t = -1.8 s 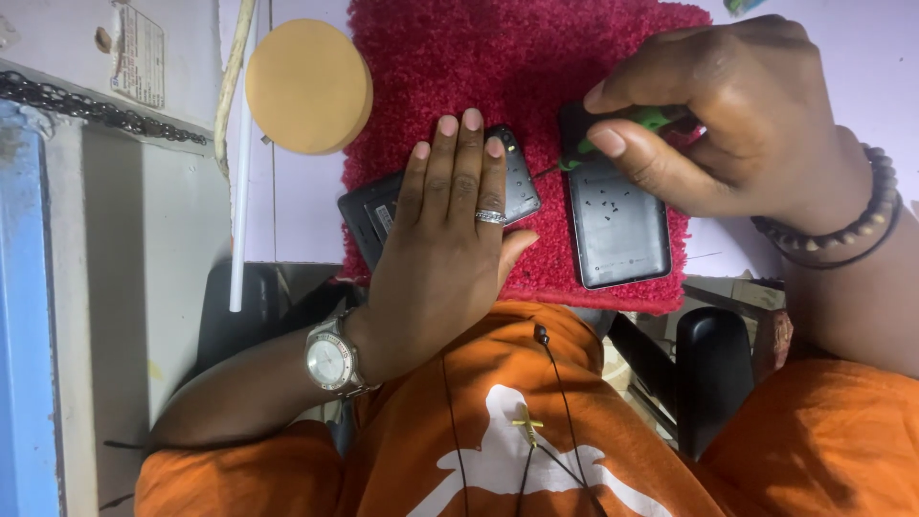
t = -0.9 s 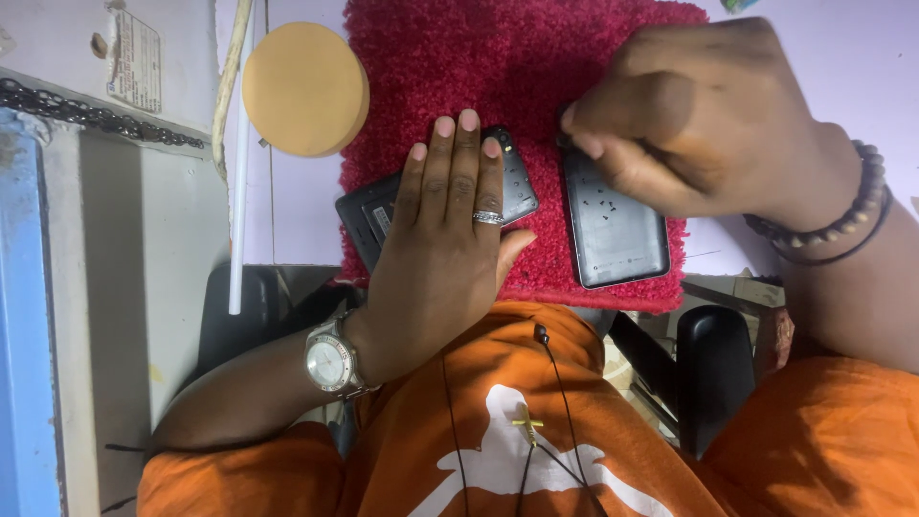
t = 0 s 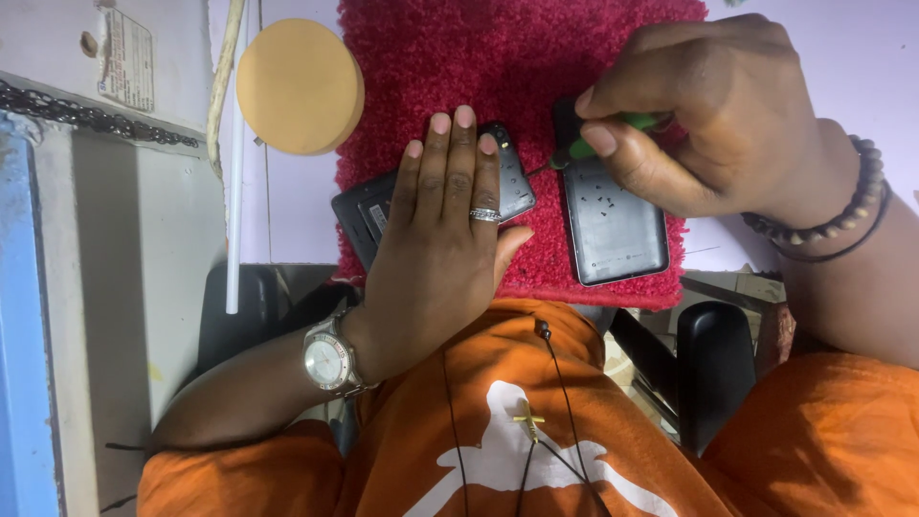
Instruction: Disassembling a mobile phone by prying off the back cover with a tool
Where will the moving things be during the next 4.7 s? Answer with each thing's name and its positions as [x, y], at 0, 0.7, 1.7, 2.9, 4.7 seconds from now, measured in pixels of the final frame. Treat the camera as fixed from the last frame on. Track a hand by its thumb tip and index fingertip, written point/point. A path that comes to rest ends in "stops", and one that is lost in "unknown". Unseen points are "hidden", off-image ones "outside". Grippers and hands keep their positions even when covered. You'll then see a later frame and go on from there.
green-handled screwdriver: [610, 135] [607, 124] [609, 128] [599, 151] hidden
left hand: [540, 228]/[492, 136] [541, 228]/[491, 137] [541, 226]/[491, 137] [540, 228]/[491, 135] [603, 270]/[629, 195]
right hand: [589, 126]/[581, 112] [585, 106]/[596, 95] [588, 118]/[593, 119] [606, 170]/[552, 117] unknown

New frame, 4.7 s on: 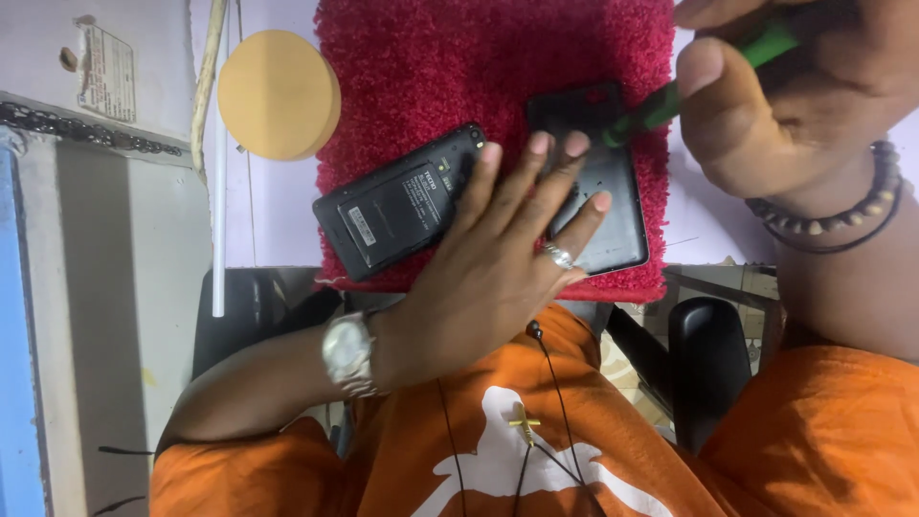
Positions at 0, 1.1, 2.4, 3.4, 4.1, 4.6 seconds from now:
green-handled screwdriver: hidden [548, 152] [557, 178] [545, 151] [553, 134] [546, 142]
left hand: [583, 267]/[601, 191] [440, 258]/[436, 175] [436, 258]/[432, 179] [425, 254]/[431, 179] [433, 257]/[428, 184] [437, 256]/[430, 181]

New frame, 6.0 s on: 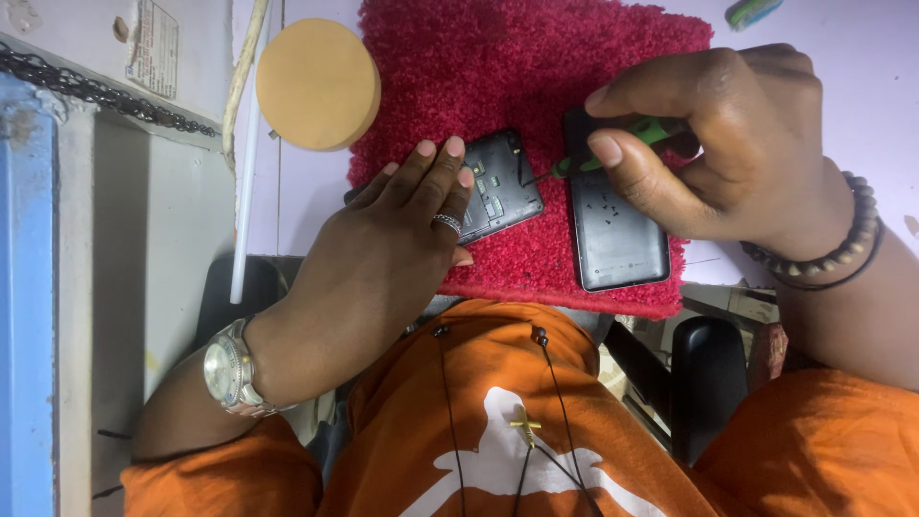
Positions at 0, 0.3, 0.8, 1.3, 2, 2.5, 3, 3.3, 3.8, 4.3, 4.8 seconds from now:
green-handled screwdriver: [606, 151] [605, 148] [607, 148] [610, 148] [608, 150] [609, 152] [672, 141] [635, 114] [611, 154] [608, 154] [623, 131]
left hand: [464, 260]/[458, 191] [464, 256]/[462, 177] [464, 257]/[463, 179] [464, 257]/[463, 178] [464, 258]/[464, 176] [464, 256]/[466, 177] [465, 257]/[464, 181] [424, 257]/[466, 221] [420, 258]/[477, 223] [421, 258]/[477, 224] [512, 304]/[460, 174]
right hand: [602, 135]/[602, 99] [594, 134]/[593, 99] [595, 135]/[585, 111] [603, 133]/[600, 104] [596, 136]/[586, 113] [595, 140]/[581, 116] [701, 133]/[650, 97] [670, 92]/[661, 51] [623, 118]/[612, 105] [631, 128]/[610, 115] [649, 94]/[641, 80]

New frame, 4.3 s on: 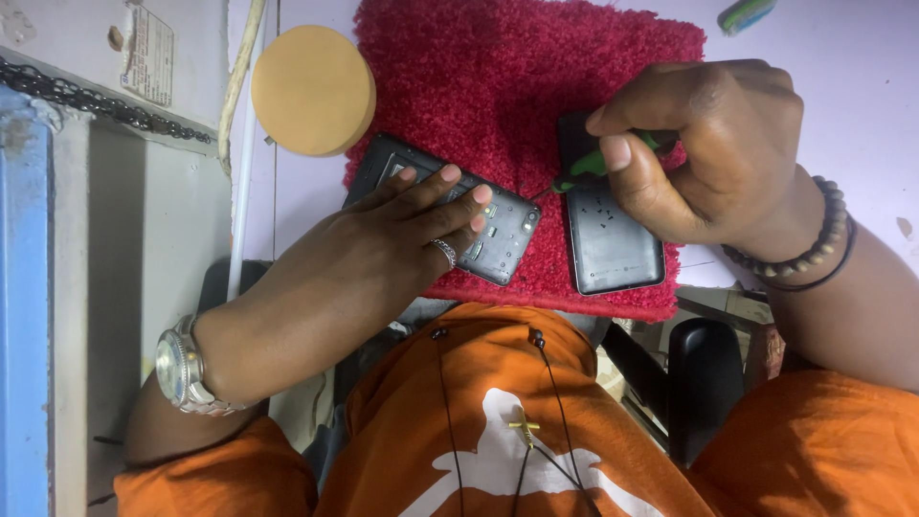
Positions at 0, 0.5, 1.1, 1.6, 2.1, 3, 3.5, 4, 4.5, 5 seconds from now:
black phone body: [439, 208] [449, 214] [455, 199] [470, 198] stops
green-handled screwdriver: [600, 159] [614, 138] [602, 172] [575, 218] [573, 218] [570, 216] [560, 246] [556, 233] [552, 248] [551, 242]
left hand: [416, 262]/[472, 229] [508, 308]/[454, 179] [457, 304]/[495, 193] [449, 300]/[498, 211] [448, 301]/[499, 209] [447, 300]/[498, 207] [446, 303]/[499, 210] [443, 303]/[499, 208] stops
right hand: [621, 135]/[602, 121] [639, 101]/[631, 86] [632, 136]/[613, 129] [589, 202]/[576, 194] [585, 203]/[576, 196] [554, 243]/[558, 200] [561, 255]/[575, 257] [549, 249]/[576, 239] [544, 291]/[551, 252] [554, 251]/[543, 235]

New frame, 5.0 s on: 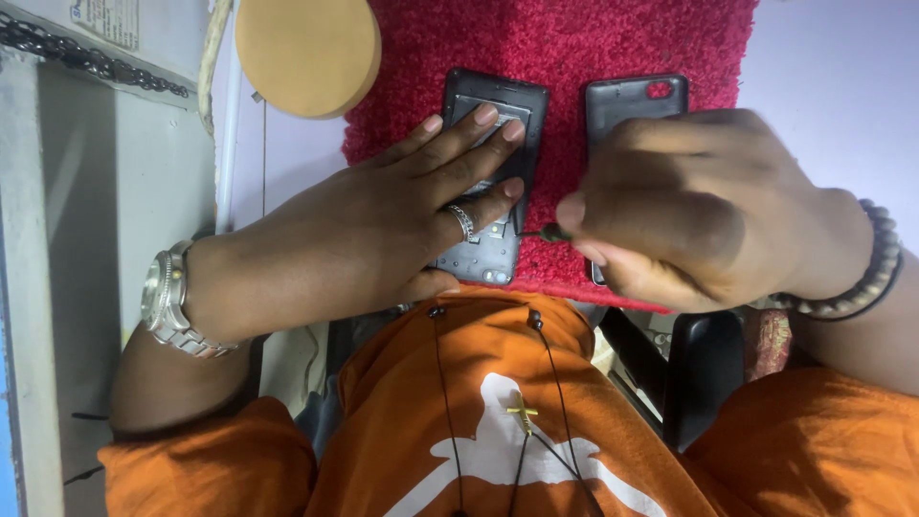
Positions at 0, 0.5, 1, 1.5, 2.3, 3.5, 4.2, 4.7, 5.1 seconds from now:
green-handled screwdriver: [582, 233] [624, 170] [611, 182] [603, 194] [613, 188] hidden [625, 194] [623, 200] [619, 185]
left hand: [441, 286]/[516, 188] [440, 284]/[515, 187] [450, 286]/[515, 186] [444, 285]/[516, 186] [466, 371]/[534, 222] [464, 259]/[477, 189] [486, 326]/[480, 255] [499, 301]/[499, 121] [494, 290]/[501, 124]
right hand: [585, 243]/[572, 224] [639, 151]/[637, 161] [616, 164]/[620, 167] [613, 205]/[610, 188] [612, 208]/[590, 160] [619, 317]/[580, 226] [584, 257]/[607, 155] [650, 255]/[616, 174] [603, 218]/[608, 164]

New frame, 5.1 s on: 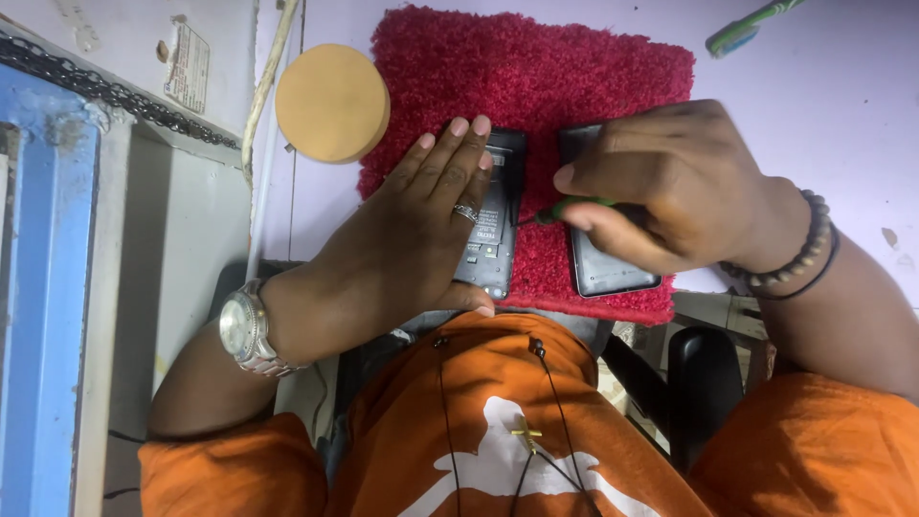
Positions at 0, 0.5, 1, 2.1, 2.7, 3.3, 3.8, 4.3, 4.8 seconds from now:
black phone body: [480, 213] [480, 215] [481, 213] [492, 212] [492, 212] [489, 214] [487, 197] [486, 197] [467, 194]
green-handled screwdriver: [582, 204] [593, 192] [593, 193] [715, 164] [734, 165] hidden hidden [684, 140] [588, 190]
left hand: [491, 309]/[489, 165] [493, 311]/[491, 161] [491, 310]/[491, 163] [607, 350]/[631, 227] [605, 334]/[628, 226] [535, 304]/[520, 189] [444, 264]/[500, 216] [432, 252]/[490, 195] [430, 266]/[466, 184]
right hand: [570, 229]/[573, 189] [563, 212]/[568, 164] [562, 215]/[565, 170] [677, 141]/[670, 119] [697, 152]/[669, 135] [657, 127]/[647, 133] [640, 129]/[632, 128] [659, 128]/[649, 112] [565, 211]/[565, 173]

